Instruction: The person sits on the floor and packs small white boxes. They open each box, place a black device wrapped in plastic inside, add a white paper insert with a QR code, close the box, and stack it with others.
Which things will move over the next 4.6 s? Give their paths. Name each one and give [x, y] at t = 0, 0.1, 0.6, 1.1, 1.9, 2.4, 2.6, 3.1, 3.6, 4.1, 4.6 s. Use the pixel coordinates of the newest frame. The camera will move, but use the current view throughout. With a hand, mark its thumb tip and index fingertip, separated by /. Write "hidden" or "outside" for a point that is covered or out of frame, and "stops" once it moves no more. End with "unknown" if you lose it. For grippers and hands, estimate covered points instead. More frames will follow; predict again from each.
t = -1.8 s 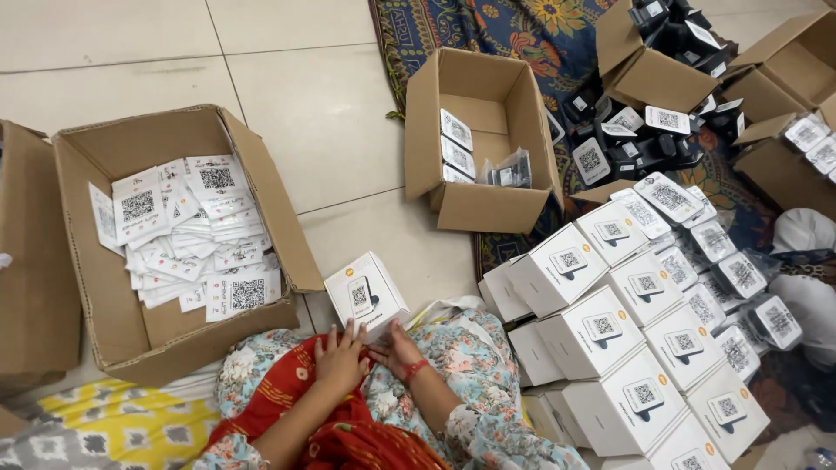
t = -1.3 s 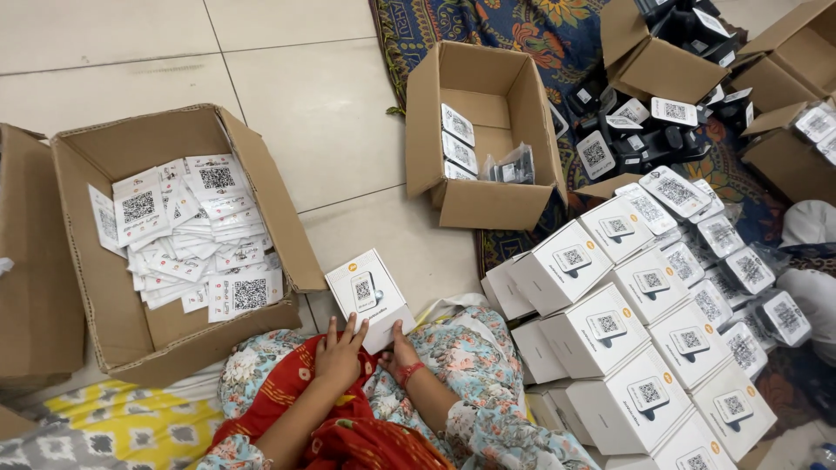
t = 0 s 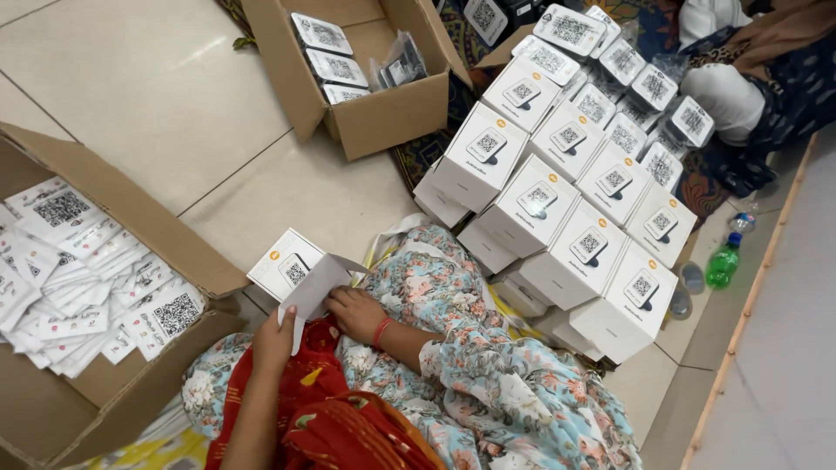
white product box: [298, 277] [297, 282] [306, 284] [288, 278] [285, 280] [276, 282] [279, 282] [282, 285] [294, 275] [288, 266] [289, 267]
plastic-wrapped black device with QR face: [401, 64] [401, 64] [401, 64] [401, 64] [401, 64] [401, 64] [401, 64] [401, 64] [401, 64] [381, 61] [373, 52]
left hand: [291, 306]/[288, 306] [295, 308]/[292, 307] [268, 297]/[273, 299] [282, 295]/[284, 292] [217, 270]/[197, 247] [201, 277]/[190, 232] [225, 280]/[221, 236] [284, 304]/[254, 269] [277, 285]/[255, 262] [271, 282]/[254, 259] [274, 285]/[250, 255]
right hand: [337, 317]/[327, 301] [341, 320]/[333, 303] [351, 298]/[353, 289] [315, 303]/[303, 286] [303, 281]/[278, 270] [302, 276]/[268, 266] [306, 270]/[271, 258] [309, 277]/[275, 258] [391, 58]/[417, 21] [381, 56]/[400, 46] [308, 58]/[328, 49]

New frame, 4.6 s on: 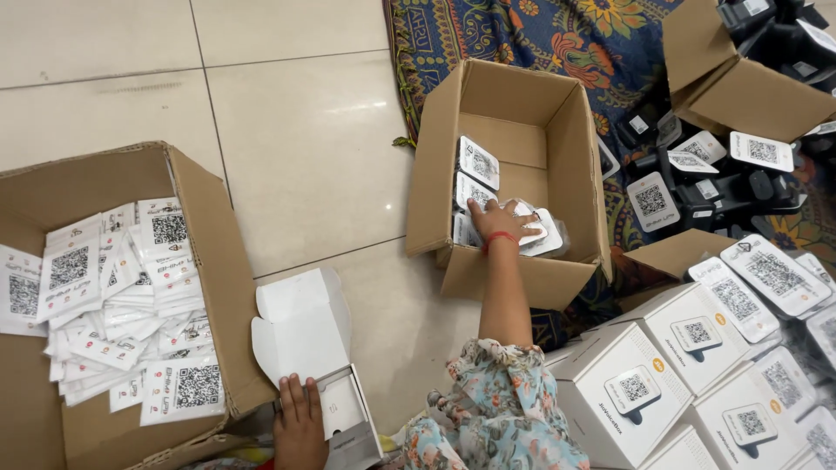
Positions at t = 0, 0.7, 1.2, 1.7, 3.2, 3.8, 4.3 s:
white product box: [337, 411] [337, 411] [333, 418] [298, 392] [296, 438] stops
plastic-wrapped black device with QR face: [533, 230] [496, 204] [502, 203] outside outside outside [301, 462]
left hand: [312, 417]/[308, 373] [326, 426]/[305, 374] [316, 429]/[304, 379] [312, 431]/[288, 382] outside/[274, 459] [240, 461]/[258, 447] [297, 410]/[270, 403]
right hand: [468, 209]/[488, 204] [500, 206]/[532, 209] [515, 203]/[535, 189] [370, 447]/[381, 398] outside [387, 430]/[370, 426] [343, 462]/[352, 429]

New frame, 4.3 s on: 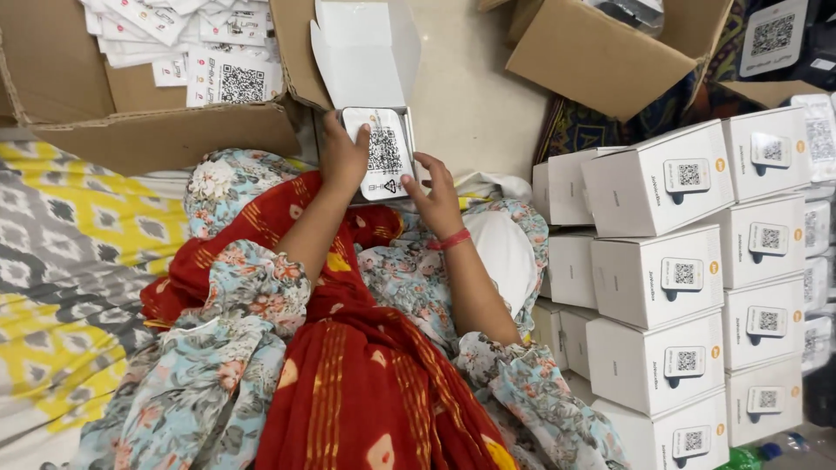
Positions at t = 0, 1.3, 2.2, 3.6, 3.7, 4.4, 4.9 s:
white product box: [368, 137] [385, 131] [385, 135] [371, 136] [371, 137] [379, 140] [386, 148]
plastic-wrapped black device with QR face: [378, 154] [384, 143] [388, 141] hidden hidden hidden hidden
white paper insert with QR code: [235, 81] [235, 81] outside [370, 145] [371, 146] [371, 151] [371, 193]
left hand: [365, 126]/[338, 114] [240, 69]/[233, 11] outside [386, 170]/[376, 128] [387, 171]/[378, 129] [389, 173]/[381, 129] [376, 161]/[371, 135]
right hand: [406, 175]/[416, 154] [373, 166]/[381, 128] [375, 163]/[381, 127] [416, 110]/[446, 86] [420, 87]/[460, 67] [425, 92]/[423, 82] [413, 148]/[412, 137]

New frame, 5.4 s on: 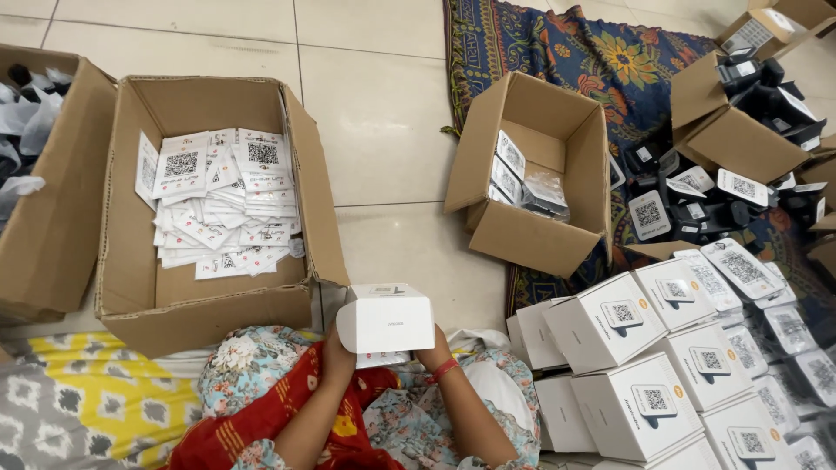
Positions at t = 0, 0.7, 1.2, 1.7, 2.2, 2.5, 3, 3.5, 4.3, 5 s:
white product box: [389, 322] [389, 324] [387, 331] [389, 330] [398, 325] [393, 329] [391, 339] [390, 331] [395, 326] [394, 316]
left hand: [356, 329]/[352, 311] [361, 336]/[353, 317] [373, 343]/[359, 324] [372, 340]/[348, 315] [383, 335]/[380, 316] [344, 325]/[350, 314] [373, 332]/[358, 312] [362, 316]/[361, 308] [372, 312]/[370, 290] [371, 341]/[360, 287]
right hand: [409, 327]/[409, 321] [409, 329]/[409, 323] [399, 332]/[397, 332] [444, 316]/[444, 305] [409, 330]/[405, 314] [404, 334]/[399, 324] [391, 358]/[397, 317] [407, 327]/[426, 298] [426, 330]/[439, 303] [422, 332]/[431, 303]

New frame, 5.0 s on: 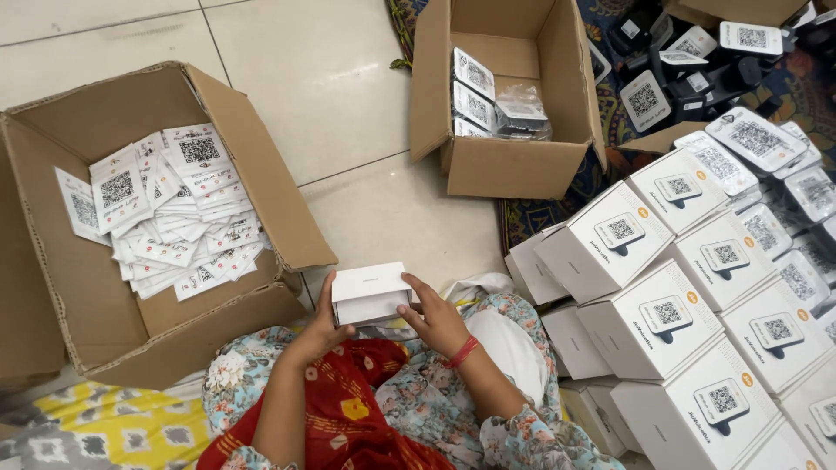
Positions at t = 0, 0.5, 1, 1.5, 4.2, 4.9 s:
white product box: [372, 294] [366, 293] [373, 302] [671, 261] hidden hidden
left hand: [354, 326]/[334, 271] [339, 304]/[320, 276] [340, 300]/[334, 279] [344, 311]/[337, 299] unknown
right hand: [404, 305]/[408, 272] [389, 314]/[392, 275] [375, 331]/[367, 279] [623, 302]/[720, 289] [428, 308]/[436, 289] [429, 339]/[437, 320]

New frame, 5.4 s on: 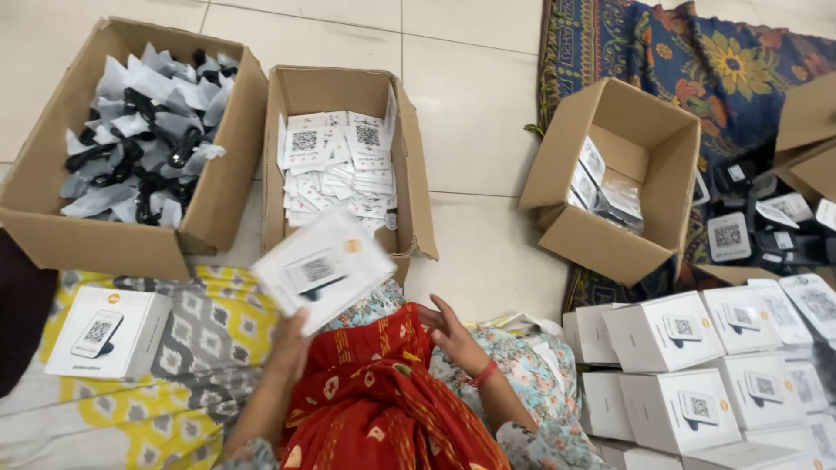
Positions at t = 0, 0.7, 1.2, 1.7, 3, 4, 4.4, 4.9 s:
white product box: [323, 268] [462, 299] [473, 296] [444, 280] [456, 280] [459, 276] [458, 273] [454, 284]
plastic-wrapped black device with QR face: [619, 204] [619, 204] [619, 204] [619, 204] [619, 204] [619, 204] [595, 189] [582, 195]
left hand: [300, 313]/[304, 301] [432, 309]/[421, 296] [424, 306]/[415, 306] [433, 293]/[437, 290] [446, 299]/[450, 268] [441, 269]/[456, 244] [439, 269]/[454, 243] [439, 276]/[454, 249]
right hand: [438, 327]/[438, 297] [475, 312]/[468, 302] [485, 300]/[490, 295] [484, 307]/[472, 301] [460, 287]/[451, 268] [574, 197]/[588, 188] [613, 191]/[618, 213] [577, 193]/[604, 192]

